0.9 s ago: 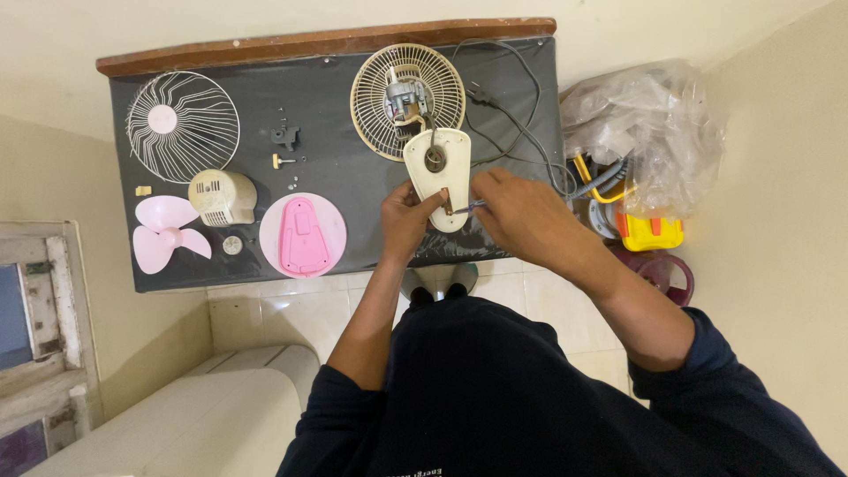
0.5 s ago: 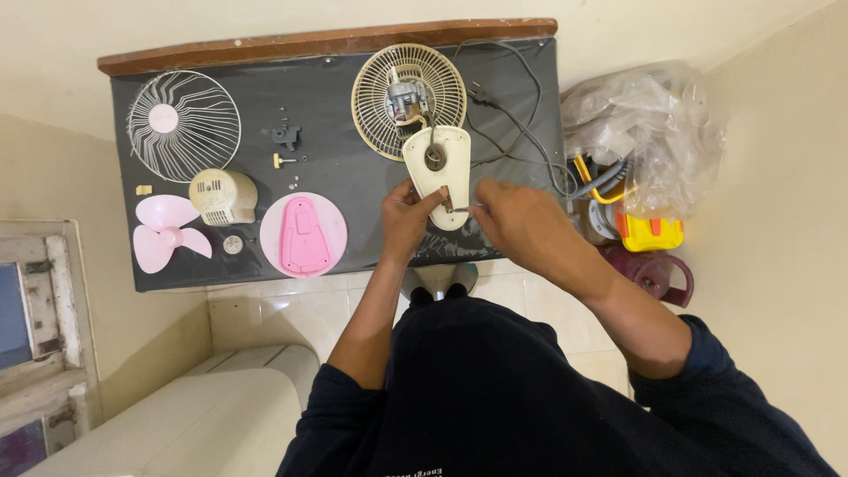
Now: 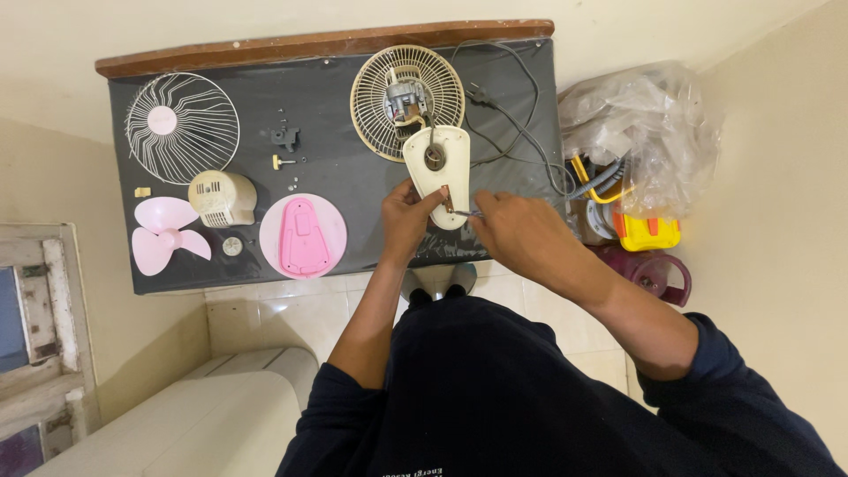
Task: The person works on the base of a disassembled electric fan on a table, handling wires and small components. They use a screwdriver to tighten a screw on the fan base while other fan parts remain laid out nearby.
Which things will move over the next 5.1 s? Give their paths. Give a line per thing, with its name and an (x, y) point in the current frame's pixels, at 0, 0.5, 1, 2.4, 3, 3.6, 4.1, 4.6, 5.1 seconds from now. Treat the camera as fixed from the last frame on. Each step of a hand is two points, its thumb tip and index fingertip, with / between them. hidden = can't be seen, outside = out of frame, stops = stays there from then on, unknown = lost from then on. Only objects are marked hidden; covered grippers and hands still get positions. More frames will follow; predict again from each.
right hand: (474, 224)/(488, 214) (472, 223)/(478, 215) (469, 212)/(480, 209) (468, 204)/(493, 207) (467, 209)/(487, 208) (466, 210)/(486, 205) (464, 206)/(485, 202) (464, 213)/(486, 210) (466, 221)/(487, 217)

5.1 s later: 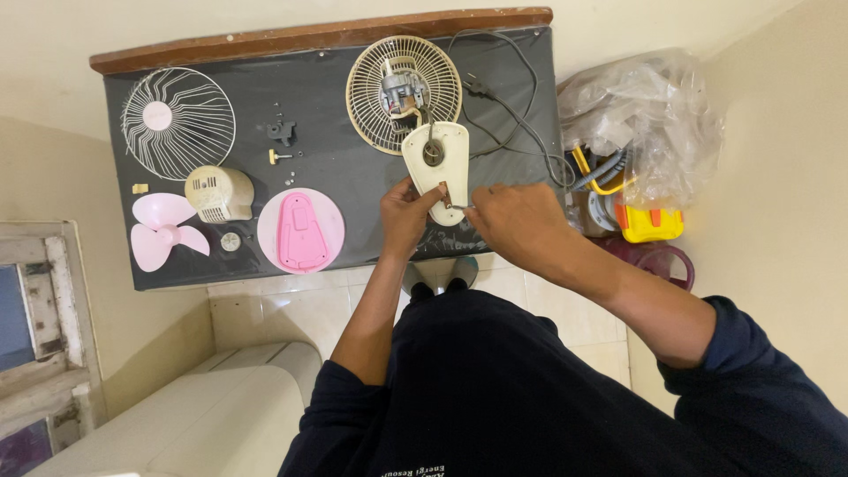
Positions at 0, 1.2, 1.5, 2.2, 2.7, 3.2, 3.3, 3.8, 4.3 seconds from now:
right hand: (465, 214)/(486, 211) (473, 219)/(481, 207) (468, 207)/(489, 208) (460, 209)/(485, 202) (462, 208)/(483, 209) (474, 214)/(479, 203) (470, 216)/(483, 208) (481, 219)/(477, 205) (464, 215)/(475, 207)

